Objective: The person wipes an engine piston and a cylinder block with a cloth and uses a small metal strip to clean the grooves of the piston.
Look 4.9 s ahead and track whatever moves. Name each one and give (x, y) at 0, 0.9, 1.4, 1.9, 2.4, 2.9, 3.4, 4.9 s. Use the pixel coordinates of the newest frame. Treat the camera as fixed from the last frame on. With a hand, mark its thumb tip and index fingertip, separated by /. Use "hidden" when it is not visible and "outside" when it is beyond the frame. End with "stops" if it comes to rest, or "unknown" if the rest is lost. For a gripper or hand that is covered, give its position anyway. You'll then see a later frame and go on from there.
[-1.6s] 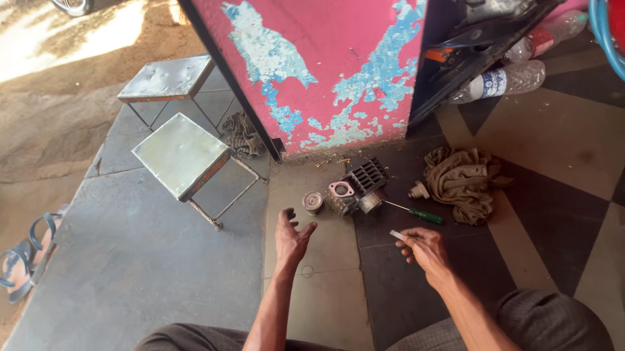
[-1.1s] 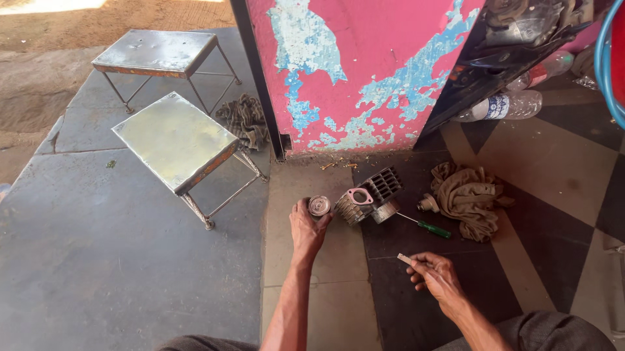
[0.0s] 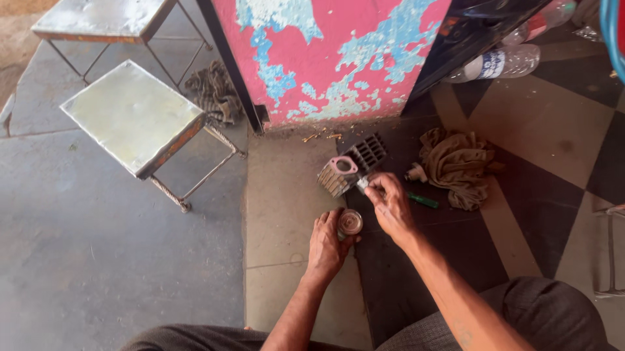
small flat metal strip: (363, 183) (356, 218) (351, 221) (351, 221) (352, 223) (351, 220) (358, 218) (357, 214)
right hand: (367, 189)/(370, 186) (355, 221)/(355, 214) (353, 223)/(349, 215) (352, 223)/(351, 219) (354, 228)/(352, 221) (352, 224)/(352, 220) (358, 223)/(356, 219) (356, 214)/(355, 209)

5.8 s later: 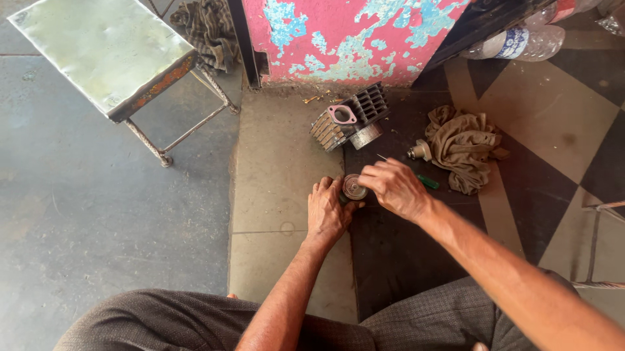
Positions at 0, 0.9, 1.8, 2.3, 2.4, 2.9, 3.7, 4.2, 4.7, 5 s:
metal engine piston: (354, 187) (354, 187) (354, 186) (353, 177) (350, 175) (348, 168) (377, 160) (380, 155) (378, 155) (376, 150)
small flat metal strip: hidden (366, 180) (366, 184) (371, 179) (372, 178) (377, 173) (387, 155) (396, 140) (401, 145) (406, 140)
left hand: (362, 205)/(343, 177) (361, 205)/(343, 177) (355, 204)/(341, 174) (356, 194)/(339, 161) (355, 192)/(337, 158) (361, 176)/(343, 160) (358, 152)/(378, 167) (361, 141)/(392, 150) (360, 137)/(388, 149) (359, 134)/(388, 136)
right hand: (374, 180)/(362, 181) (366, 181)/(364, 176) (367, 184)/(364, 181) (373, 182)/(363, 170) (376, 180)/(367, 169) (382, 178)/(376, 166) (394, 155)/(383, 148) (405, 155)/(397, 144) (412, 153)/(405, 137) (418, 147)/(414, 134)

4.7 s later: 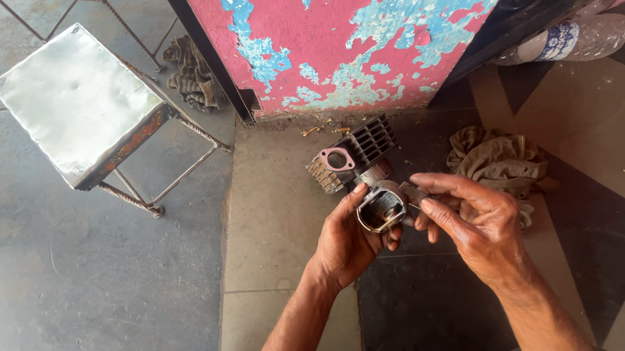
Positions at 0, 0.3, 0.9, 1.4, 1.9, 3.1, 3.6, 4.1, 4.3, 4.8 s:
metal engine piston: (382, 207) (378, 202) (364, 194) (368, 193) (368, 192) (367, 193) (362, 194) (362, 196) (371, 198) (376, 206)
small flat metal strip: (413, 193) (417, 189) (387, 212) (373, 219) (372, 219) (372, 217) (379, 213) (398, 190) (399, 188) (392, 189)
left hand: (359, 184)/(395, 198) (353, 184)/(395, 180) (340, 175)/(375, 166) (346, 182)/(378, 170) (345, 183)/(377, 169) (346, 182)/(372, 168) (341, 179)/(368, 167) (336, 177)/(369, 180) (346, 187)/(378, 189) (348, 172)/(385, 192)
right hand: (427, 205)/(419, 182) (434, 201)/(429, 181) (401, 223)/(393, 205) (376, 231)/(371, 229) (370, 231)/(366, 228) (373, 225)/(371, 224) (378, 219)/(378, 211) (412, 200)/(406, 196) (415, 198)/(410, 193) (404, 202)/(397, 194)

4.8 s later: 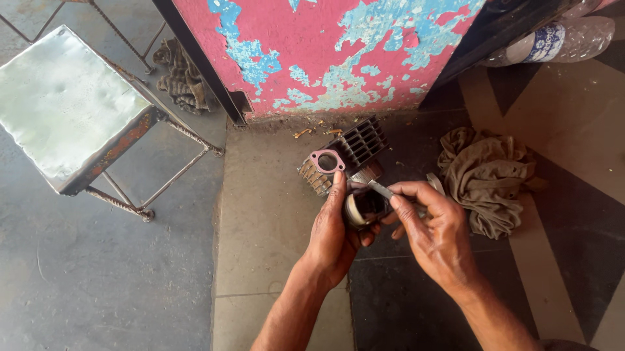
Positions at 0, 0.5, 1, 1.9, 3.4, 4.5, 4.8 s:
metal engine piston: (365, 207) (350, 201) (356, 206) (354, 207) (350, 207) stops
small flat metal strip: (382, 190) (385, 198) (367, 215) (366, 215) stops
left hand: (337, 173)/(374, 193) (325, 171)/(352, 199) (339, 176)/(364, 192) (340, 177)/(359, 188) (330, 178)/(358, 189) (324, 179)/(359, 178) (322, 180)/(362, 183)
right hand: (393, 203)/(386, 195) (402, 208)/(392, 193) (378, 226)/(364, 215) (376, 222)/(365, 213) (372, 226)/(364, 215) (366, 229)/(361, 219) (371, 224)/(368, 213)

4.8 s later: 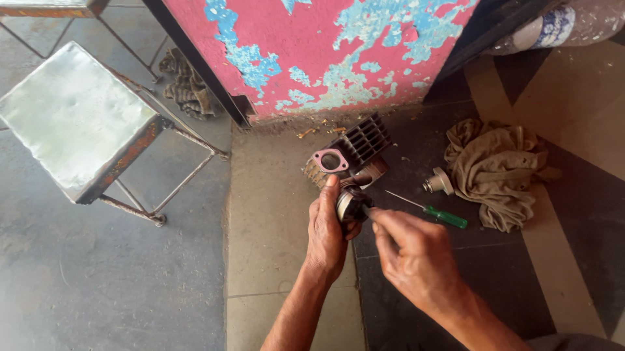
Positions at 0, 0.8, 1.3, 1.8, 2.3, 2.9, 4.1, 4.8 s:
left hand: (325, 178)/(366, 180) (331, 178)/(370, 190) (333, 178)/(369, 192) (332, 177)/(369, 191) (332, 178)/(367, 198) (333, 179)/(368, 197) (331, 180)/(367, 200) (332, 180)/(363, 203)

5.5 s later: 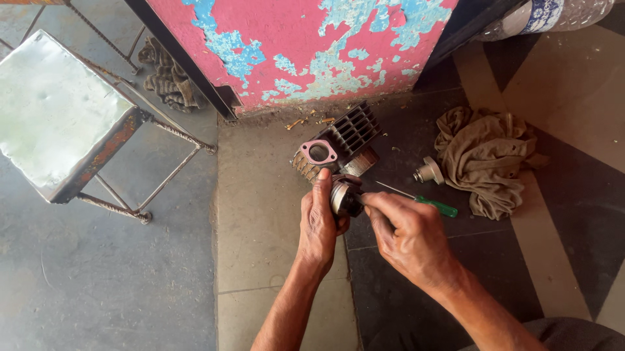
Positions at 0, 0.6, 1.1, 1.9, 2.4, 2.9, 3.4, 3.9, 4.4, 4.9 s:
small flat metal strip: (360, 199) (354, 211) (353, 209) (357, 203) (356, 206) (356, 209) (349, 214) (353, 208) (359, 201) (360, 205)
left hand: (318, 172)/(357, 187) (313, 171)/(358, 178) (312, 171)/(355, 179) (314, 170)/(357, 183) (317, 173)/(359, 187) (317, 171)/(361, 185) (326, 178)/(362, 197) (325, 177)/(360, 192) (317, 174)/(358, 186) (312, 171)/(352, 174)
right hand: (368, 209)/(365, 198) (358, 221)/(355, 216) (357, 220)/(357, 215) (368, 211)/(365, 203) (370, 216)/(364, 205) (364, 214)/(354, 208) (359, 214)/(357, 207) (368, 210)/(367, 205) (370, 202)/(369, 195) (371, 211)/(366, 197)

